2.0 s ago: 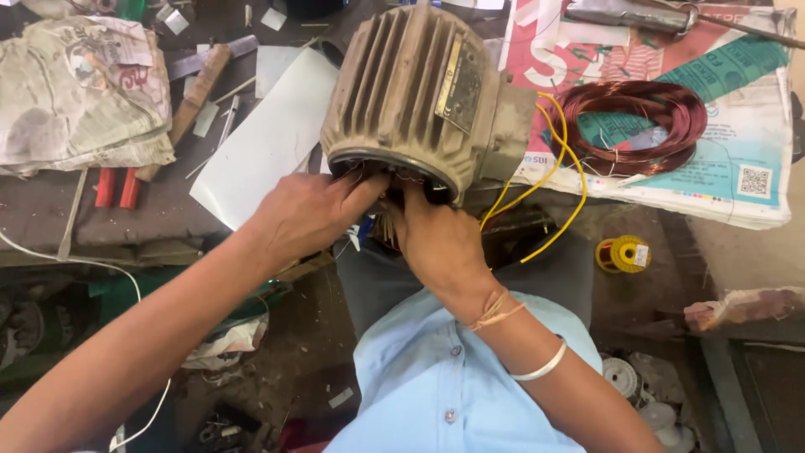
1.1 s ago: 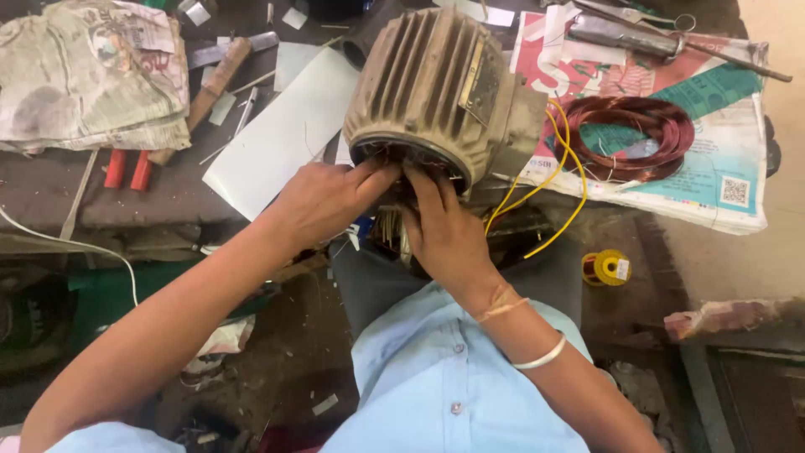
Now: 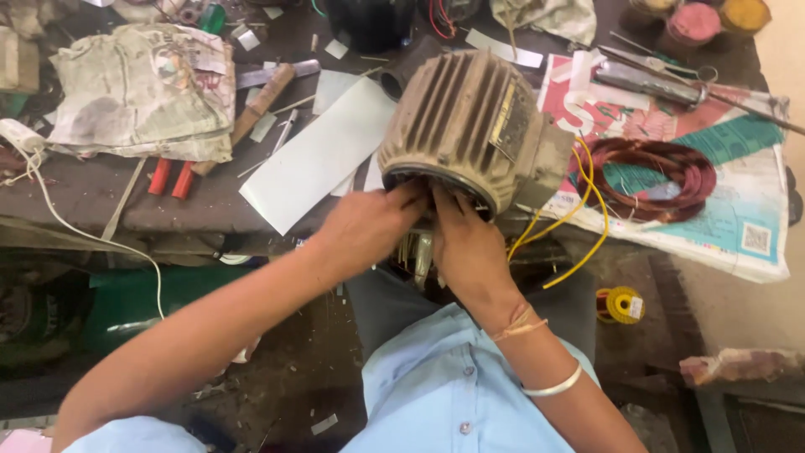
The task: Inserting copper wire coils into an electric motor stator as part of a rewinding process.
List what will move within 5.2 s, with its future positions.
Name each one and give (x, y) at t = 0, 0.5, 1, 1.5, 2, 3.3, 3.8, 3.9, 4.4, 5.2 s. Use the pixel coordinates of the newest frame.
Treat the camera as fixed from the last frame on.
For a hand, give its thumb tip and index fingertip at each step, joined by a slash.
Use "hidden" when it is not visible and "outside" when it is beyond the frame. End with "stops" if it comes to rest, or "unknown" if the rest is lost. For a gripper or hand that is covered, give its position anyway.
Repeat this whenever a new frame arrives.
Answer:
left hand: (399, 220)/(422, 196) (391, 231)/(397, 210) (421, 202)/(369, 155) (412, 186)/(381, 152) (328, 150)/(334, 147) (401, 178)/(385, 148) (390, 184)/(375, 161) (389, 199)/(390, 167) (375, 189)/(387, 180) (405, 211)/(420, 193)
right hand: (437, 221)/(437, 182) (447, 261)/(450, 229) (433, 237)/(437, 185) (421, 244)/(426, 186) (418, 251)/(434, 188) (415, 252)/(424, 181) (428, 263)/(444, 188) (443, 271)/(454, 204) (443, 293)/(440, 255) (434, 250)/(443, 188)

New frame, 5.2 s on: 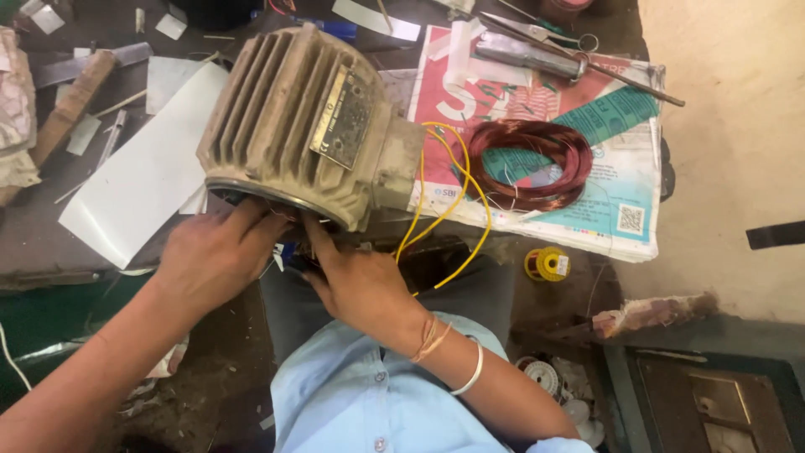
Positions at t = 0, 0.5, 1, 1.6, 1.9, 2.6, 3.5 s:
white insulation sheet: (142, 166) (142, 166) (142, 166) (142, 166) (142, 166) (127, 111) (99, 149)
left hand: (269, 239)/(284, 217) (246, 243)/(260, 218) (238, 235)/(256, 214) (238, 245)/(253, 221) (181, 246)/(176, 233) (43, 180)/(28, 183) (164, 221)/(119, 194)
right hand: (308, 279)/(308, 211) (278, 272)/(286, 210) (269, 268)/(280, 207) (269, 271)/(279, 208) (369, 336)/(363, 291) (574, 132)/(585, 111) (533, 93)/(545, 77)

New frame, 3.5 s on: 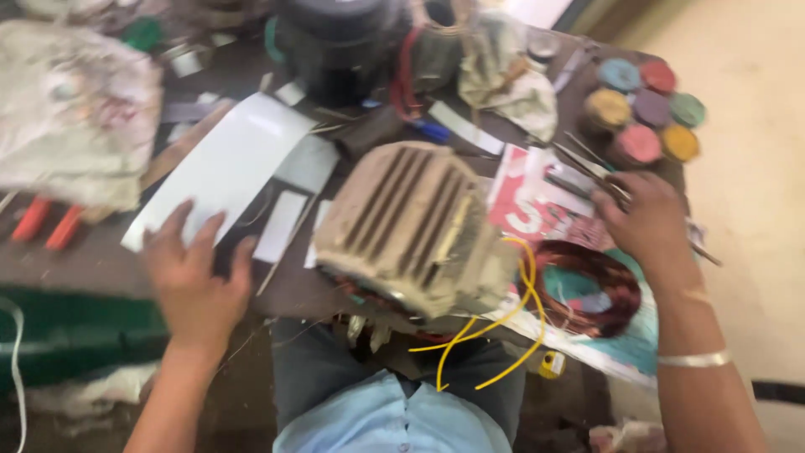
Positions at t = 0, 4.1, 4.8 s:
white insulation sheet: (220, 172) (233, 125) (233, 125)
right hand: (597, 195)/(610, 182) (752, 223)/(757, 211) unknown

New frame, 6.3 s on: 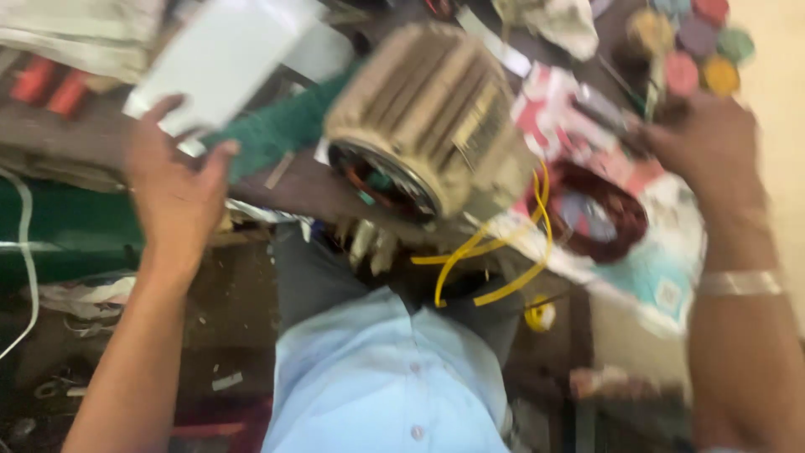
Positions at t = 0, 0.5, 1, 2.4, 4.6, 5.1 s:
green printed paper strip: (279, 128) outside stops
steel scissors: (654, 94) hidden hidden hidden hidden (677, 90)
left hand: (226, 152)/(181, 104) (299, 288)/(281, 267) (311, 271)/(295, 258) (651, 316)/(696, 301) (622, 452)/(669, 405) (698, 413)/(730, 392)
right hand: (639, 131)/(668, 128) (641, 206)/(651, 204) (492, 327)/(496, 326) (433, 369)/(424, 370) (423, 417)/(412, 412) outside

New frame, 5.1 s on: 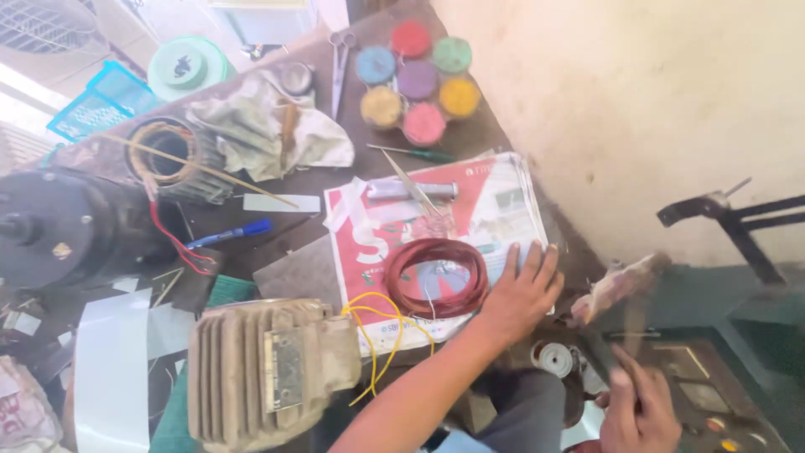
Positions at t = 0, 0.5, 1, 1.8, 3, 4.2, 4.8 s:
finned electric motor stator: (264, 374) (264, 374) (264, 374) (264, 374) (264, 374) (264, 374) (109, 340)
long thin metal rod: (623, 365) (402, 114) (356, 129) stops
left hand: (546, 298)/(555, 271) (493, 310)/(514, 273) outside (129, 389)/(124, 369) (116, 399)/(91, 397) (96, 417)/(10, 422) outside/(13, 335)
right hand: (625, 372)/(625, 352) (365, 111)/(369, 97) (315, 341)/(297, 310) (190, 427)/(150, 362) (203, 438)/(170, 377) (210, 314)/(217, 257) outside/(111, 424)

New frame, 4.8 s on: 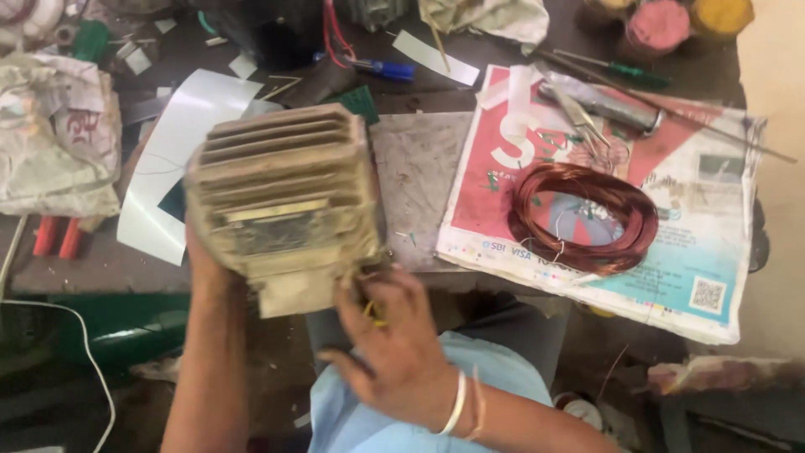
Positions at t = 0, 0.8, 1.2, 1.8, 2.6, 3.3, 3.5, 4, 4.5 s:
finned electric motor stator: (286, 199) (253, 206) (244, 215) (310, 220) (327, 228) (322, 226) (322, 230) (321, 219) (332, 226)
left hand: (219, 180)/(234, 154) (183, 195)/(193, 193) (200, 183)/(215, 168) (211, 190)/(247, 178) (251, 232)/(275, 187) (235, 225)/(262, 199) (237, 229)/(261, 196) (227, 229)/(258, 195) (231, 227)/(272, 197)
right hand: (328, 356)/(340, 281) (340, 313)/(370, 225) (308, 280)/(331, 233) (366, 278)/(372, 261) (450, 238)/(423, 223) (445, 257)/(447, 246) (444, 252)/(434, 243) (446, 264)/(415, 243) (471, 242)/(475, 158)

